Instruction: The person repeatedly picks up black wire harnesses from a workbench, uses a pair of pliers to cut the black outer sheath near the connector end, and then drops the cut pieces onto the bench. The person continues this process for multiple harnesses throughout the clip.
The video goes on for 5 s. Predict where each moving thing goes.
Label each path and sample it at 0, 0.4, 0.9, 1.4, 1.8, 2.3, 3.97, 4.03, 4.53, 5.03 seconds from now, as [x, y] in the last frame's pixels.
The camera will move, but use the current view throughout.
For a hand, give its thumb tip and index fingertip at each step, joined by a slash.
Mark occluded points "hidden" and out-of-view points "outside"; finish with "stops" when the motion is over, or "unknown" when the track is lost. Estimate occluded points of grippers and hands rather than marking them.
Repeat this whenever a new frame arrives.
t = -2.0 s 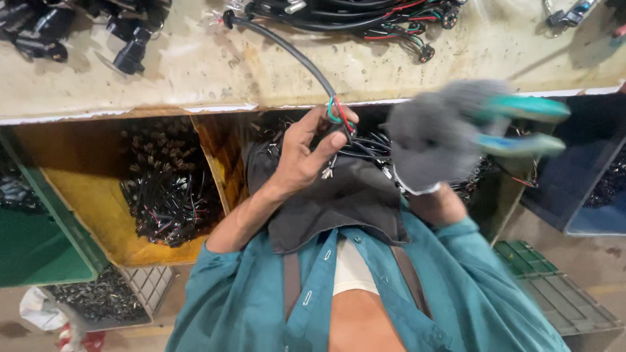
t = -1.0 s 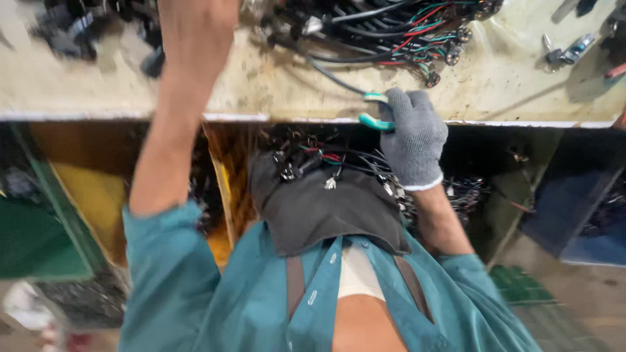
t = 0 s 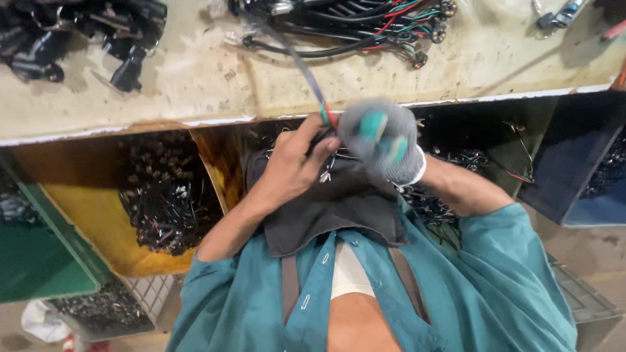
teal-handled pliers: [381, 137] [455, 137] [395, 70] [373, 87] [370, 87] [344, 175] [374, 87] [403, 67] [402, 67] [434, 117]
black wire harness: hidden hidden hidden [327, 45] [329, 45] [293, 72] hidden hidden hidden hidden
black wire harness: hidden hidden hidden hidden hidden hidden [336, 53] [346, 41] [346, 43] [314, 58]
black ignition lock barrel: hidden hidden hidden hidden [267, 51] [315, 144] hidden hidden hidden hidden
black ignition lock barrel: hidden hidden hidden hidden hidden hidden hidden [179, 35] [317, 128] [325, 134]
left hand: [334, 137]/[336, 118] [341, 151]/[340, 120] [248, 44]/[254, 13] [249, 1]/outside [254, 57]/[259, 28] [330, 146]/[333, 123] unknown
right hand: [342, 135]/[343, 128] [353, 115]/[361, 109] [382, 64]/[385, 53] [358, 91]/[363, 57] [365, 91]/[373, 60] [344, 160]/[340, 145] [378, 79]/[383, 46] [387, 71]/[391, 41] [383, 77]/[389, 37] [358, 130]/[365, 100]

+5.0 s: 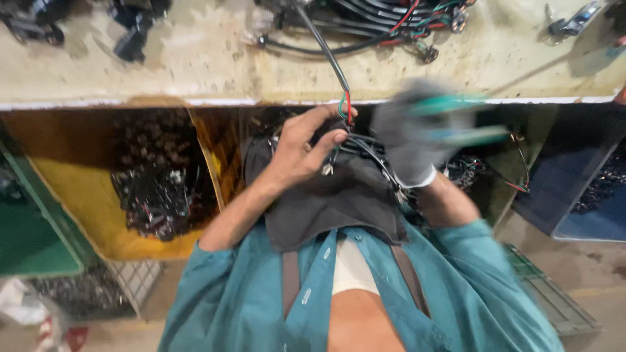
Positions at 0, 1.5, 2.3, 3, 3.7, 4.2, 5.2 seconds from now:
teal-handled pliers: [445, 121] [394, 80] [487, 139] [420, 38] [415, 77] [363, 166] [483, 132]
black wire harness: hidden [346, 27] [300, 72] [362, 148] hidden hidden hidden
black wire harness: hidden hidden hidden hidden [377, 27] [345, 53] [338, 56]
black ignition lock barrel: [331, 130] [300, 169] hidden hidden hidden hidden hidden
black ignition lock barrel: hidden hidden hidden hidden [198, 77] [327, 132] [324, 134]
right hand: [366, 128]/[376, 98] [385, 84]/[384, 49] [373, 137]/[379, 112] [434, 31]/[428, 3] [412, 73]/[426, 65] [348, 156]/[345, 145] [397, 130]/[404, 121]

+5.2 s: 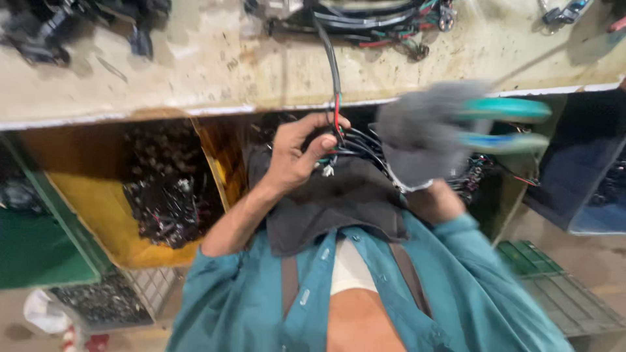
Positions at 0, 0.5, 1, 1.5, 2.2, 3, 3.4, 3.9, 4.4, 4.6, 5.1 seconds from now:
teal-handled pliers: [479, 124] [382, 17] [386, 52] [378, 102] [416, 71] [379, 79] [374, 96] [338, 104] [363, 90] [369, 70] [355, 114]
black wire harness: [331, 57] [359, 102] [362, 163] [362, 163] [362, 163] [362, 163] [362, 163] [362, 163] [362, 163] [362, 163] hidden
black wire harness: hidden hidden hidden [315, 54] [316, 34] [300, 40] [326, 46] [315, 48] [325, 39] [318, 33] [312, 49]
black ignition lock barrel: [323, 135] [378, 192] hidden hidden hidden hidden hidden hidden hidden hidden hidden
black ignition lock barrel: [141, 41] [141, 41] [141, 41] [153, 49] [334, 86] [327, 92] [288, 106] [291, 111] [305, 122] [332, 126] [340, 119]
left hand: [335, 144]/[341, 129] [376, 206]/[392, 161] [225, 69]/[205, 44] [164, 54]/[138, 42] [360, 96]/[354, 58] [358, 98]/[346, 71] [307, 119]/[307, 84] [303, 120]/[303, 98] [319, 123]/[322, 107] [351, 125]/[347, 90] [352, 110]/[359, 112]
right hand: [393, 127]/[400, 118] outside/[336, 19] [384, 39]/[385, 23] [375, 100]/[373, 63] [372, 84]/[379, 75] [358, 78]/[368, 73] [386, 89]/[379, 67] [350, 99]/[355, 89] [376, 86]/[372, 70] [359, 80]/[365, 64] [348, 123]/[354, 90]

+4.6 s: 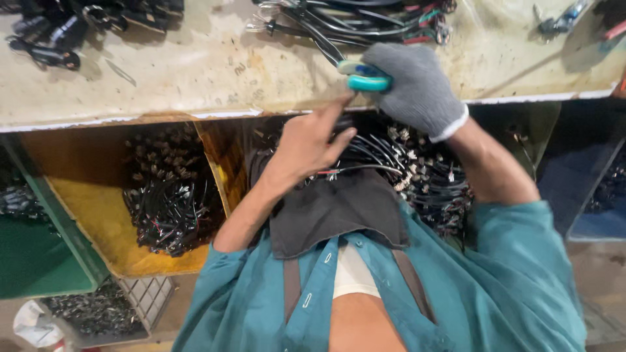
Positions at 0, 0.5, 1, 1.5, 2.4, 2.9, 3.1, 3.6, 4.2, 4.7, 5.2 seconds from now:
teal-handled pliers: [370, 76] [357, 118] [346, 105] [345, 92] [432, 83] [396, 4] [378, 57] [433, 84] [370, 94] [354, 175] [468, 105]
black wire harness: [321, 41] [315, 56] [343, 56] hidden hidden hidden hidden hidden hidden hidden hidden
black wire harness: hidden hidden hidden [353, 54] [315, 72] [381, 172] [366, 199] [369, 156] hidden hidden hidden
black wire harness: hidden hidden hidden hidden hidden hidden hidden [338, 46] [320, 50] [270, 80] [310, 73]
black ignition lock barrel: [335, 130] [342, 124] [330, 125] [316, 127] [314, 140] hidden hidden hidden hidden hidden hidden
black ignition lock barrel: hidden hidden hidden hidden hidden hidden hidden hidden hidden [320, 137] [332, 151]
pile of black lock barrels: [88, 23] [88, 23] [88, 23] [88, 23] [88, 23] [88, 23] [88, 23] [167, 21] [175, 33] [169, 25] [169, 25]
left hand: [352, 130]/[348, 96] [353, 115]/[360, 118] [395, 141]/[396, 123] [318, 129]/[328, 120] [323, 140]/[327, 122] [344, 177]/[372, 156] [298, 162]/[317, 134] [184, 20]/outside [250, 70]/[260, 56] [330, 149]/[342, 121] [349, 163]/[348, 125]
right hand: [360, 86]/[366, 71] [350, 127]/[356, 95] [331, 115]/[339, 96] [353, 91]/[352, 75] [364, 102]/[363, 97] [354, 28]/[361, 29] [392, 60]/[389, 41] [414, 84]/[421, 62] [378, 94]/[388, 83] [351, 156]/[340, 139] [365, 127]/[375, 100]

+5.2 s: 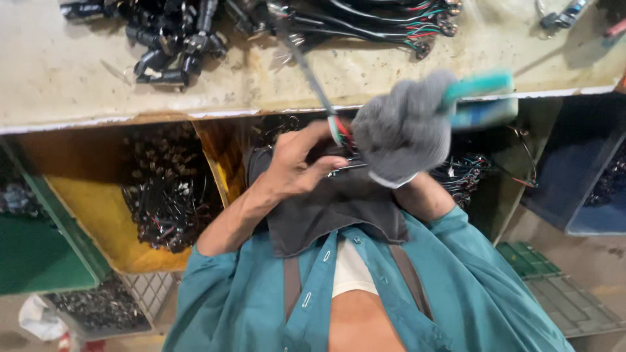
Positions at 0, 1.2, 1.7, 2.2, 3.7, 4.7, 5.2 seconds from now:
teal-handled pliers: [468, 102] [424, 75] [455, 58] [363, 167] [391, 99] [500, 148] [416, 36]
black wire harness: hidden [342, 50] [349, 50] [317, 56] [370, 169] hidden hidden
black wire harness: hidden hidden hidden hidden [327, 70] [291, 92] [355, 148]
black ignition lock barrel: hidden [321, 127] [335, 129] [336, 132] [304, 174] hidden hidden
black ignition lock barrel: hidden hidden hidden hidden [205, 15] [330, 146] [297, 149]
left hand: [348, 161]/[346, 123] [331, 134]/[331, 105] [342, 130]/[352, 118] [344, 132]/[349, 111] [227, 14]/outside [340, 150]/[341, 129] [306, 159]/[311, 138]
right hand: [363, 125]/[373, 97] [414, 75]/[432, 63] [409, 64]/[428, 44] [358, 143]/[353, 134] [395, 89]/[402, 74] [385, 136]/[396, 128] [422, 46]/[425, 28]

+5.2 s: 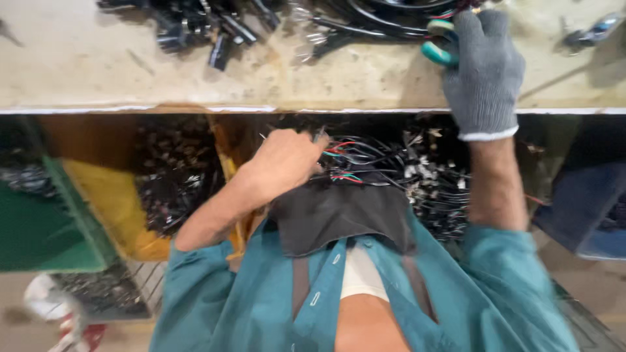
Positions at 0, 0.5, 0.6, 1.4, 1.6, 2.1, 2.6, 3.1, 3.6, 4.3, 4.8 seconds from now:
teal-handled pliers: [444, 44] [420, 103] [406, 111] [501, 131] [499, 146] [439, 84] [433, 76] [415, 134] [389, 157] [478, 78] [370, 79]
black wire harness: hidden [360, 48] [359, 37] [318, 65] [327, 65] [386, 179] [386, 179] [386, 179] hidden hidden hidden
black wire harness: hidden [384, 39] [384, 39] [384, 39] [384, 39] [374, 46] [361, 50] [330, 52] [318, 77] [335, 88] [374, 170]
black ignition lock barrel: hidden hidden [231, 35] [341, 133] [350, 148] hidden hidden hidden hidden hidden hidden
black ignition lock barrel: hidden hidden hidden hidden hidden hidden [305, 107] [349, 129] [349, 137] [366, 141] hidden
left hand: [321, 159]/[328, 139] [237, 19]/outside [257, 60]/[222, 26] [356, 141]/[366, 126] [362, 148]/[371, 124] [273, 50]/[291, 27] [327, 117]/[321, 86] [363, 140]/[365, 117] [362, 149]/[370, 122] [365, 163]/[380, 117] unknown
right hand: [449, 54]/[455, 36] [419, 96]/[426, 84] [416, 100]/[422, 90] [410, 132]/[422, 131] [418, 139]/[425, 152] [449, 81]/[452, 64] [429, 71]/[438, 58] [380, 131]/[387, 125] [368, 157]/[370, 140] [409, 99]/[409, 88] [386, 83]/[392, 71]

